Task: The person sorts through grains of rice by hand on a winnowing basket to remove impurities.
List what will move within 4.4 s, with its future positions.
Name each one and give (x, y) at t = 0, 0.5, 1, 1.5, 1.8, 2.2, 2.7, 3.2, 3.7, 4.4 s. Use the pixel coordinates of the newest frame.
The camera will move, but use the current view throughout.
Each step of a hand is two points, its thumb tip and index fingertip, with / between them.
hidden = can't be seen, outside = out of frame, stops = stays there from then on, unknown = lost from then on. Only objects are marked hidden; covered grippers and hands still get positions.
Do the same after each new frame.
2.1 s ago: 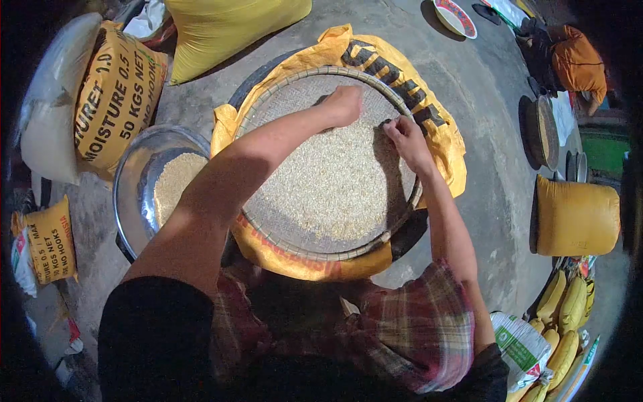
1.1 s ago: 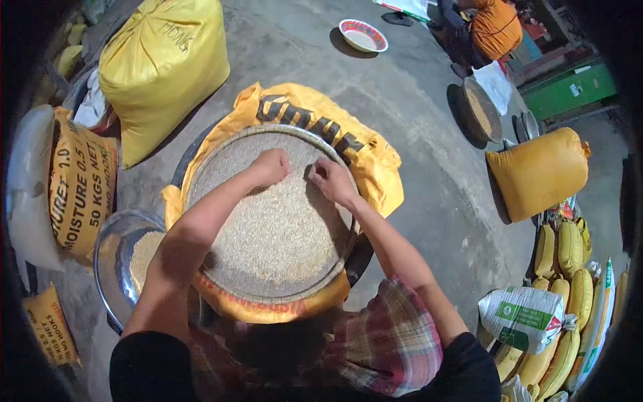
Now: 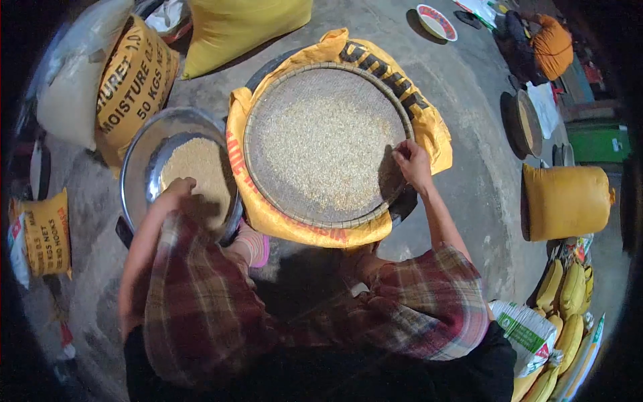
left hand: (195, 188)/(193, 192) outside/(164, 397) outside/(289, 384) (276, 353)/(281, 328) (326, 193)/(325, 180) (314, 140)/(319, 131) (307, 125)/(305, 116) (128, 241)/(125, 242) (130, 228)/(126, 237) (107, 233)/(119, 246)
right hand: (394, 153)/(399, 152) (376, 157)/(386, 157) (389, 164)/(398, 164) (391, 158)/(398, 159) (392, 156)/(398, 158) (392, 154)/(394, 152) (387, 132)/(391, 131) (391, 153)/(395, 152) (399, 172)/(402, 168) (391, 159)/(391, 152)

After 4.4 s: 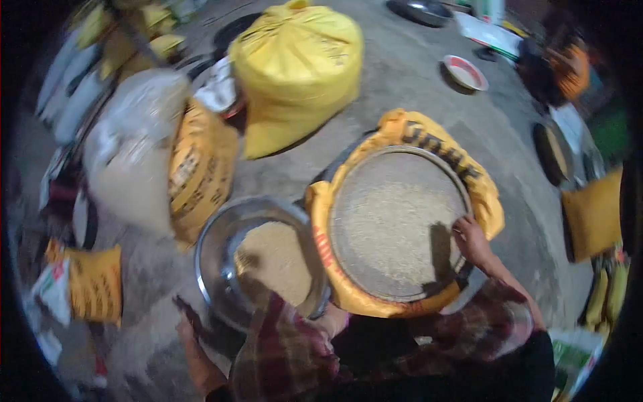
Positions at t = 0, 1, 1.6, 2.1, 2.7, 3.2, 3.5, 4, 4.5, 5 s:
left hand: (178, 304)/(189, 315) (114, 131)/(99, 151) (187, 84)/(163, 66) (381, 219)/(378, 209) (429, 194)/(426, 192) (436, 188)/(433, 184) (438, 191)/(435, 188) (443, 186)/(440, 185) (436, 191)/(432, 187) (423, 190)/(428, 190)
right hand: (456, 234)/(455, 228) (478, 240)/(478, 237) (472, 233)/(474, 230) (457, 215)/(460, 212) (450, 200)/(452, 198) (454, 201)/(455, 201) (447, 198)/(450, 197) (452, 202)/(453, 200) (451, 204)/(453, 206) (447, 203)/(447, 202)

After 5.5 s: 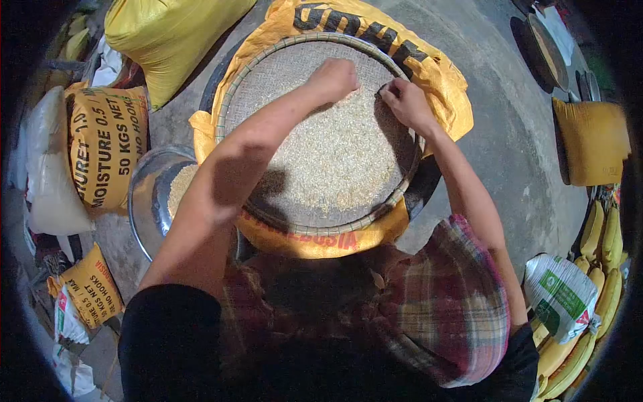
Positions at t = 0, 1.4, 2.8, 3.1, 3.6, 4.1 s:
left hand: (358, 84)/(347, 82) (293, 134)/(284, 128) (306, 209)/(302, 204) (310, 213)/(309, 205) (317, 207)/(316, 204) (333, 206)/(331, 199)
right hand: (385, 91)/(390, 91) (362, 158)/(363, 151) (354, 202)/(353, 197) (370, 195)/(370, 188) (380, 191)/(382, 189) (369, 195)/(373, 187)

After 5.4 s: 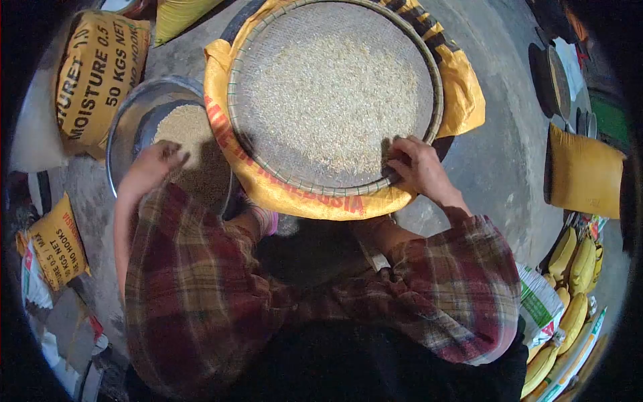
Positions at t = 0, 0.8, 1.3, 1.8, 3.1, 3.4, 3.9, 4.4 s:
left hand: (182, 156)/(179, 152) (339, 162)/(335, 157) (277, 63)/(272, 62) (288, 49)/(280, 47) (292, 55)/(277, 53) (322, 79)/(304, 74) (372, 94)/(365, 90) (415, 72)/(409, 64)
right hand: (395, 164)/(396, 151) (379, 160)/(382, 156) (390, 142)/(388, 144) (385, 65)/(385, 67) (386, 65)/(392, 68) (378, 98)/(379, 93) (406, 97)/(409, 97) (414, 88)/(419, 88)

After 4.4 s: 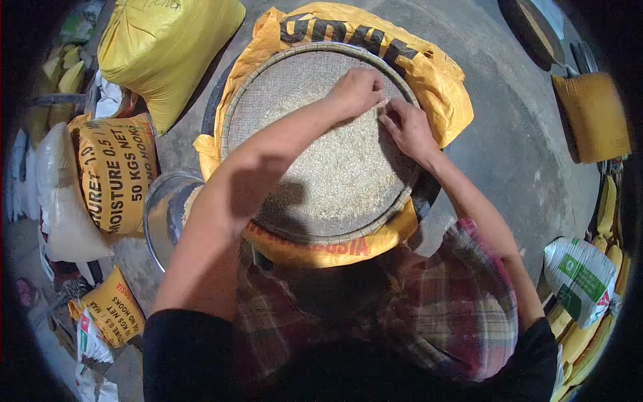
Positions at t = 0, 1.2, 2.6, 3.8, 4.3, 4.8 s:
left hand: (382, 96)/(374, 90) (347, 85)/(347, 85) (374, 116)/(369, 112) (380, 147)/(377, 143) (383, 172)/(383, 168) (365, 186)/(356, 186)
right hand: (384, 116)/(390, 113) (365, 94)/(367, 92) (404, 117)/(407, 114) (396, 168)/(393, 160) (406, 165)/(409, 157) (393, 164)/(394, 159)

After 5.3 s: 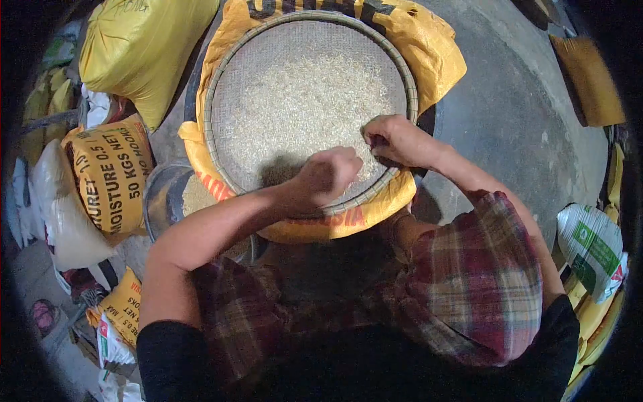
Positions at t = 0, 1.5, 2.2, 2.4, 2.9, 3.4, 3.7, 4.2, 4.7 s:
left hand: (355, 183)/(352, 171) (324, 188)/(320, 186) (342, 180)/(338, 175) (352, 178)/(347, 173) (342, 164)/(352, 163) (223, 178)/(231, 168) (184, 207)/(193, 202) (184, 189)/(184, 185) (342, 184)/(341, 177)
right hand: (374, 147)/(373, 140) (366, 163)/(369, 161) (375, 147)/(377, 142) (373, 169)/(368, 162) (367, 158)/(370, 148) (377, 120)/(378, 105) (372, 117)/(379, 104) (371, 81)/(373, 70) (376, 109)/(373, 99)

